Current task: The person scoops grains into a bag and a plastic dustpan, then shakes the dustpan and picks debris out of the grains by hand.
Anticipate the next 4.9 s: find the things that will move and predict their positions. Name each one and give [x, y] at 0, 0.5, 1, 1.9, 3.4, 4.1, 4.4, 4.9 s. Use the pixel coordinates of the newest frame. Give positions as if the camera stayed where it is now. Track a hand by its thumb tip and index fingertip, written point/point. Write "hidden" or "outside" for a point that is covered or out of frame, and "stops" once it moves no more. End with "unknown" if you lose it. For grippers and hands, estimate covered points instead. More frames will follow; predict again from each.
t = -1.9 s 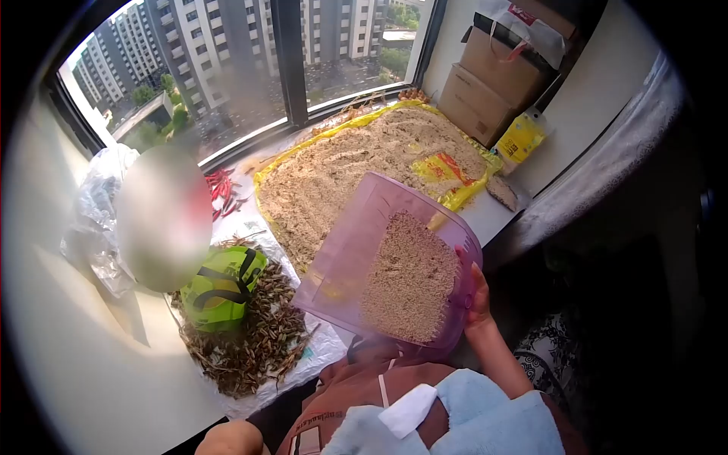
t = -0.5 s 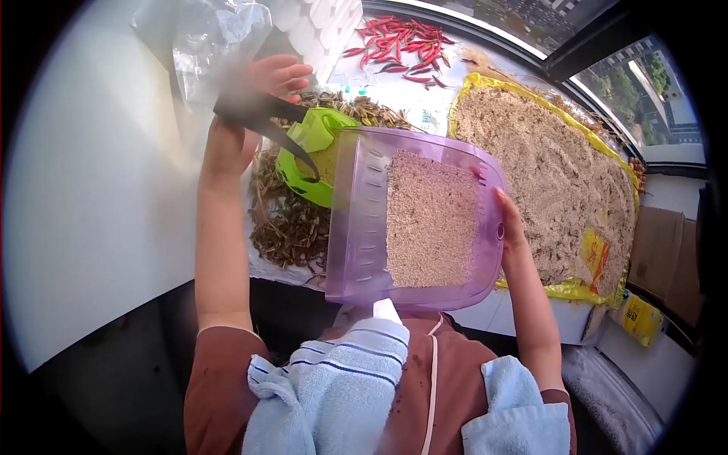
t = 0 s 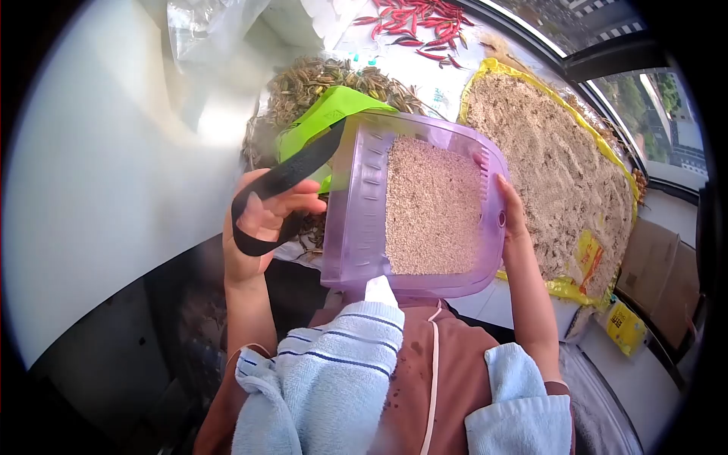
purple translucent plastic dustpan: [414, 205] [419, 203] [416, 202] [409, 202] [410, 187] [406, 183] [401, 181] [398, 177]
green tote bag with black handles: [318, 131] [325, 133] [324, 151] [308, 153] [333, 149] [337, 176] [321, 221] [271, 221]
left hand: [239, 201]/[272, 183] [327, 178]/[343, 183] [324, 215]/[303, 200] [381, 173]/[385, 165] [318, 219]/[327, 220] [277, 195]/[294, 176] [206, 168]/[228, 110] [203, 162]/[223, 107]
right hand: [496, 174]/[480, 171] [502, 176]/[486, 173] [494, 173]/[479, 169] [484, 166]/[469, 164] [476, 134]/[464, 141] [467, 123]/[455, 131] [466, 118]/[453, 122] [462, 113]/[451, 124]

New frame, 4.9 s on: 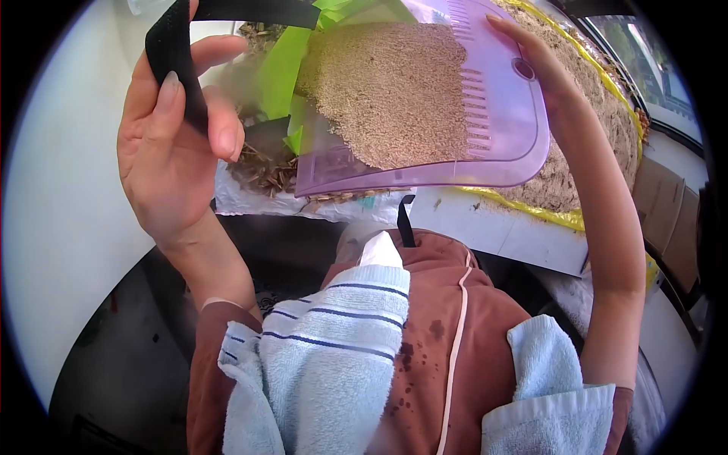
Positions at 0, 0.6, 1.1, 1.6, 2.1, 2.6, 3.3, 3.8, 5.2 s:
purple translucent plastic dustpan: [415, 98] [420, 93] [414, 78] [407, 84] [427, 91] [441, 144] [528, 217] [527, 214] [546, 236]
green tote bag with black handles: [291, 71] [297, 64] [299, 59] [299, 63] [298, 62] [313, 67] [346, 58] [364, 20] [330, 10]
left hand: [151, 87]/[180, 14] [162, 64]/outside [176, 57]/[204, 0] [177, 69]/[203, 11] [162, 70]/[193, 13] [151, 52]/outside [417, 95]/[421, 71] [401, 42]/[399, 39] [432, 121]/[429, 117]
right hand: [488, 22]/[471, 37] [484, 8]/[468, 27] outside/[456, 17] outside/[443, 4] outside/[483, 24] [556, 112]/[511, 120] [580, 272]/[571, 229] [565, 277]/[562, 247] [560, 305]/[561, 278]

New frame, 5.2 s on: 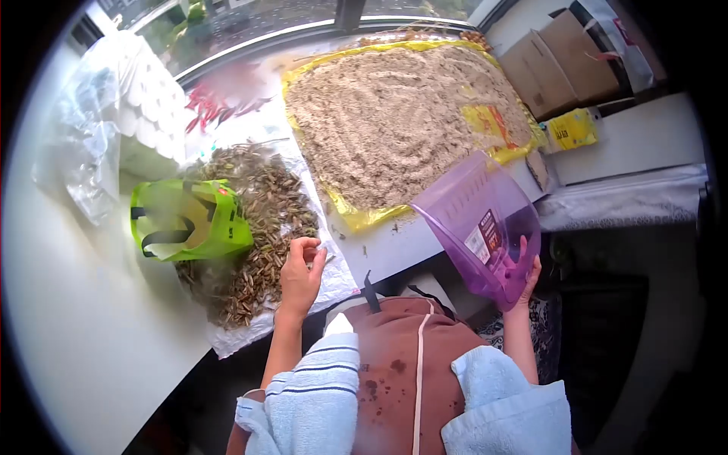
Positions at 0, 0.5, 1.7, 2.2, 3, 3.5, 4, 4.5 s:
purple translucent plastic dustpan: [480, 227] [516, 213] [554, 144] [567, 167] [560, 170] [557, 168] [554, 164] [548, 156]
left hand: [314, 251]/[310, 249] [398, 239]/[393, 232] [519, 156]/[513, 156] [520, 143]/[523, 137] [495, 109]/[497, 104] [515, 122]/[514, 118] [506, 129]/[508, 123] [503, 112]/[506, 104]
right hand: [539, 257]/[521, 238] [551, 240]/[535, 231] [582, 151]/[573, 151] [604, 175]/[591, 172] [598, 177]/[587, 175] [596, 174]/[586, 175] [590, 171]/[577, 171] [583, 165]/[574, 166]

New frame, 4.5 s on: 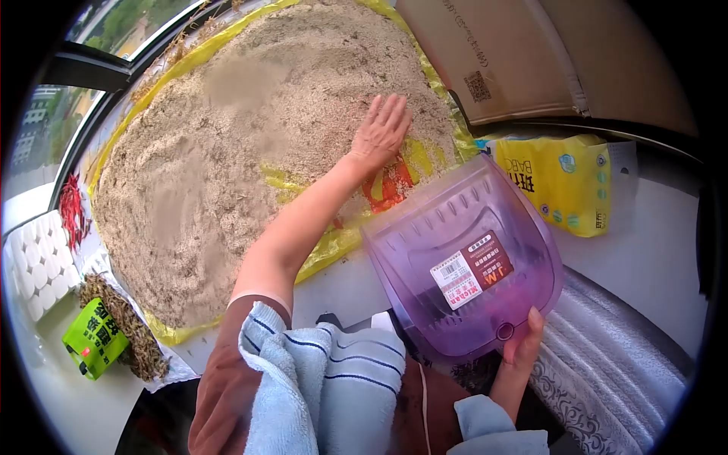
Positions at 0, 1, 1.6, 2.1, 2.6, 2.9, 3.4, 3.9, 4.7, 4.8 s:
purple translucent plastic dustpan: [464, 257] [390, 235] [349, 190] [347, 199] [348, 195] [348, 193] [343, 193] [338, 191] [313, 186] [315, 188]
left hand: [393, 130]/[405, 109] [281, 107]/[270, 82] [288, 52]/[288, 42] [346, 132]/[343, 120] [351, 80]/[355, 76] [336, 150]/[343, 140] [334, 161]/[338, 141] [265, 200]/[257, 182] [234, 190]/[228, 161] [237, 193]/[231, 163]
right hand: [534, 310]/[525, 283] [446, 272]/[450, 246] [409, 223]/[407, 204] [395, 218]/[395, 207] [393, 217]/[394, 205] [392, 218]/[395, 202] [392, 223]/[397, 201] [393, 244]/[397, 211] [394, 227]/[395, 190] [402, 222]/[400, 190]

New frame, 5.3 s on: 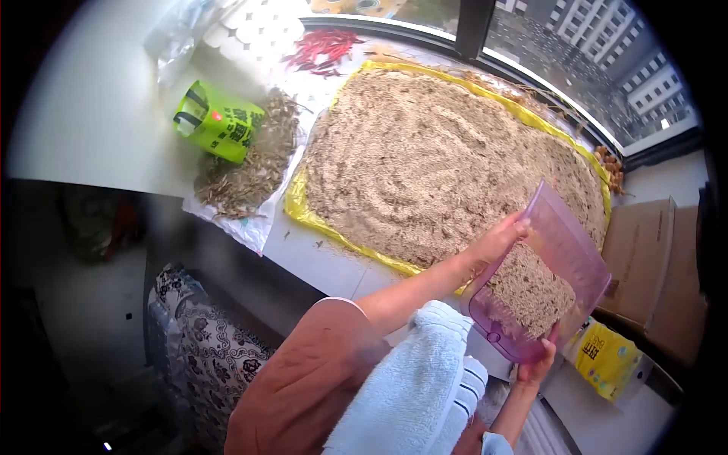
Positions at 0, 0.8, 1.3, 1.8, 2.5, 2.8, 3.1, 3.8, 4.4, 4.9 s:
purple translucent plastic dustpan: [539, 279] [528, 304] [514, 392] [495, 396] [376, 387] [339, 411] [354, 422] [340, 423] [320, 418] [309, 404]
left hand: [529, 227]/[533, 215] [477, 219]/[507, 231] [380, 312]/[398, 308] [412, 320]/[453, 298] [269, 307]/[290, 287] [307, 401]/[328, 371] [326, 417]/[338, 402] [315, 414]/[329, 404] [289, 389]/[304, 389] [276, 381]/[289, 377]
right hand: [548, 341]/[555, 313] [537, 367]/[541, 334] [523, 428]/[530, 401] [504, 437]/[521, 391] [379, 432]/[398, 405] [363, 439]/[380, 413] [371, 450]/[391, 429] [364, 450]/[381, 435] [348, 441]/[357, 428] [338, 420]/[345, 406]

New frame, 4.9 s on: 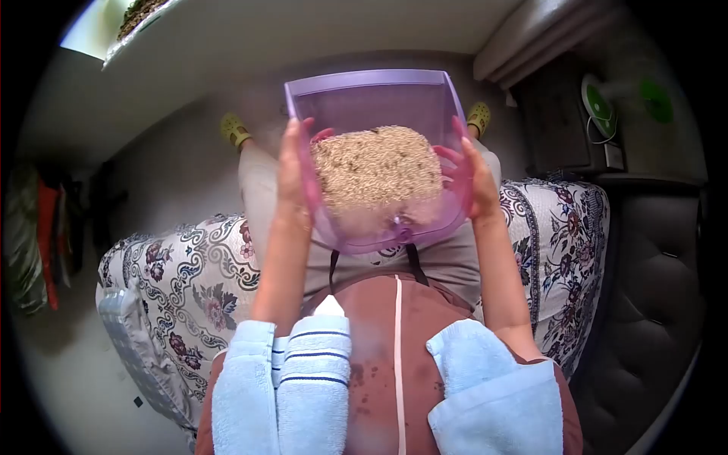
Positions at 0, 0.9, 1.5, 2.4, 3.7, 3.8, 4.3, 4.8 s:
purple translucent plastic dustpan: [380, 159] [376, 156] [360, 150] [362, 150] [369, 154] [354, 157] stops
left hand: [284, 124]/[311, 120] [300, 127]/[315, 126] [280, 125]/[306, 125] [284, 135]/[310, 129] [293, 139]/[312, 131] [279, 138]/[303, 131] [287, 135]/[309, 131] [283, 136]/[300, 133]
right hand: [459, 140]/[445, 125] [450, 134]/[435, 126] [432, 139]/[426, 128] [436, 137]/[428, 124] [448, 138]/[436, 128] [429, 146]/[424, 134] [434, 147]/[427, 140] [430, 142]/[422, 135]

